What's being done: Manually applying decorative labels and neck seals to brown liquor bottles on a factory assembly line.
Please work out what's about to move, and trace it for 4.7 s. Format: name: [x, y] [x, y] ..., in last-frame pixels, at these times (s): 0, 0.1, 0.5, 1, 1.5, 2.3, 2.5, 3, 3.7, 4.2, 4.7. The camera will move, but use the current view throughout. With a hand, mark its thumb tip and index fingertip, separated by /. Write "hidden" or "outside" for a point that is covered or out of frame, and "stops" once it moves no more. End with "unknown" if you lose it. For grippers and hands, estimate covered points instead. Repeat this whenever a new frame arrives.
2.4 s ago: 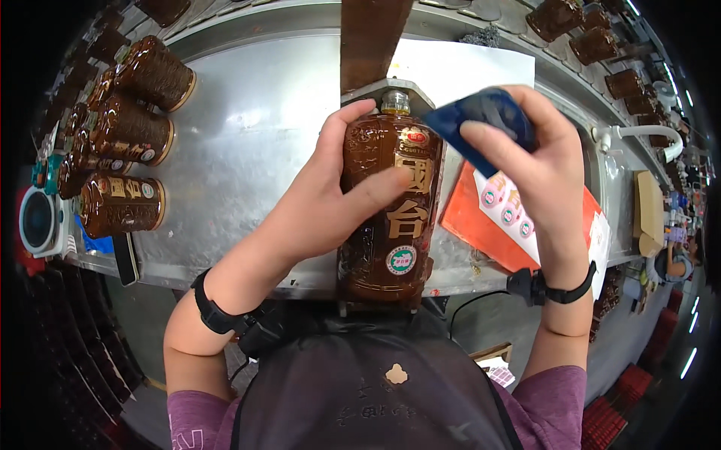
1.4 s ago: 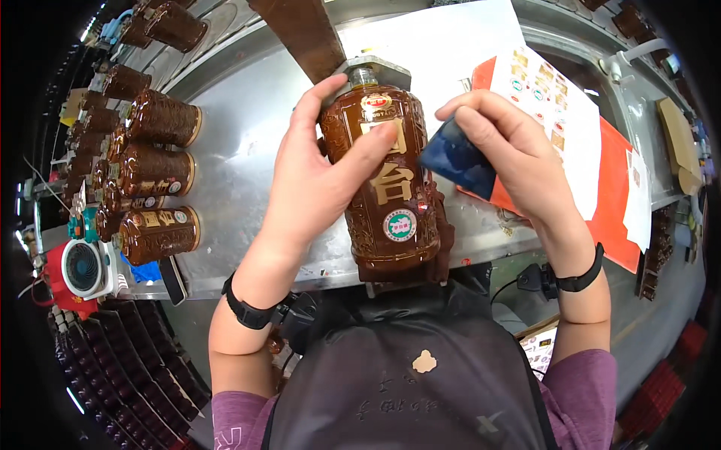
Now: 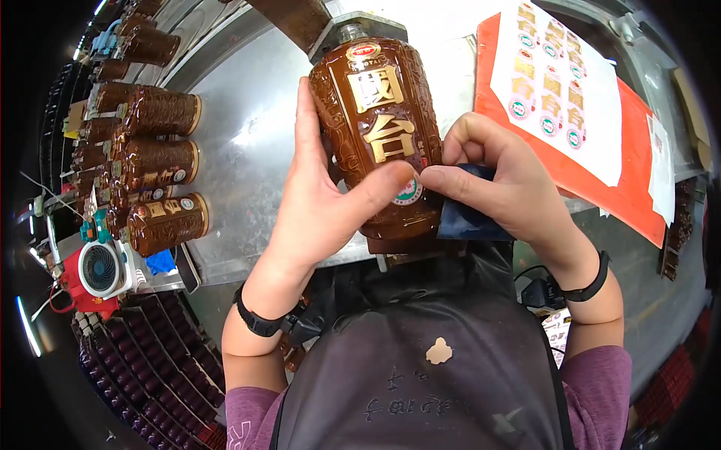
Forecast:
blue plastic scraper: [471, 216] [470, 216] [470, 214] [474, 209] [471, 203] [472, 201] [481, 208] [468, 211] [477, 139] [461, 151] [423, 194]
right hand: [426, 178]/[450, 168] [427, 176]/[450, 169] [424, 169]/[449, 168] [426, 154]/[447, 165] [419, 156]/[449, 163] [418, 156]/[446, 161] [425, 154]/[447, 167] [418, 172]/[447, 173] [481, 142]/[473, 123] [475, 155]/[463, 138] [462, 190]/[428, 178]

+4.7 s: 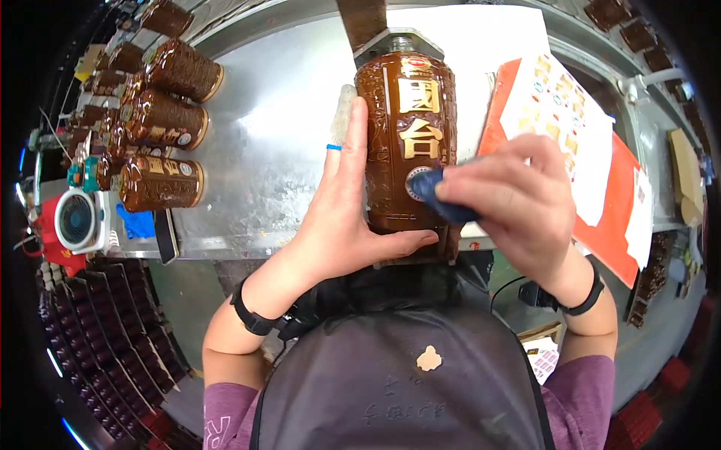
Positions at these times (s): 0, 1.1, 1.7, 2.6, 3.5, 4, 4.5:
blue plastic scraper: [439, 195] [436, 175] [442, 224] [441, 196] [500, 213] [529, 210] [519, 160]
left hand: [419, 234]/[351, 99] [433, 232]/[363, 98] [433, 234]/[364, 98] [428, 233]/[362, 95] [413, 237]/[436, 210] [450, 245]/[454, 196] [428, 273]/[440, 227]
right hand: [470, 198]/[450, 180] [477, 173]/[441, 148] [470, 228]/[438, 212] [470, 202]/[442, 184] [489, 221]/[491, 201] [513, 216]/[523, 197] [506, 176]/[516, 151]

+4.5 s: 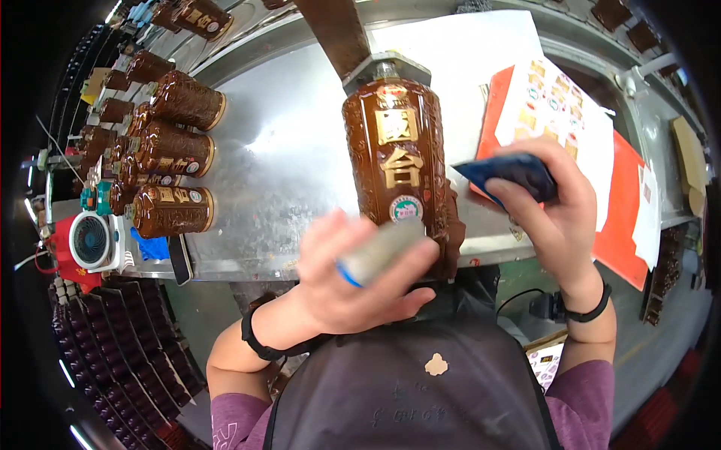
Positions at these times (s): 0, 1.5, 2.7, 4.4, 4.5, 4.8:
blue plastic scraper: [509, 177] [422, 213] [433, 69] [433, 202] [434, 202] [430, 188]
left hand: [425, 292]/[429, 251] [426, 244]/[353, 126] [425, 241]/[353, 128] [423, 237]/[364, 129] stops
right hand: [498, 193]/[506, 168] [464, 217]/[416, 194] [422, 92]/[410, 65] [460, 197]/[418, 174] [460, 200]/[418, 177] [454, 200]/[417, 171]

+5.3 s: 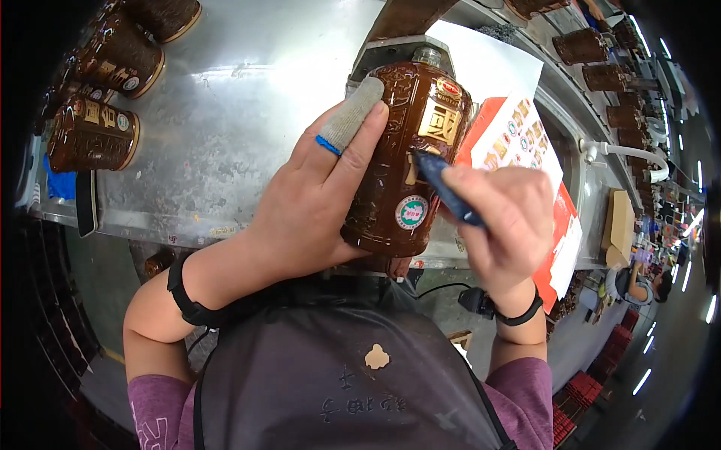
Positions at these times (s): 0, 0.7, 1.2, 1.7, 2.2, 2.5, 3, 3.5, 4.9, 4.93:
blue plastic scraper: [446, 188] [511, 147] [498, 149] [481, 133] [429, 236] [481, 174] [506, 207] [503, 218] [466, 131] [446, 167]
left hand: [390, 229]/[386, 105] [388, 243]/[421, 151] [399, 242]/[419, 134] [398, 252]/[373, 99] [386, 244]/[373, 113] [359, 256]/[385, 216] [401, 248]/[426, 211] [404, 266]/[418, 225] [358, 259]/[350, 105] [359, 259]/[350, 105]
right hand: [455, 211]/[446, 180] [489, 162]/[497, 137] [488, 144]/[501, 121] [473, 150]/[472, 127] [434, 248]/[428, 229] [460, 190]/[475, 166] [490, 211]/[507, 190] [490, 219]/[507, 202] [429, 176]/[433, 147] [435, 167]/[439, 138]

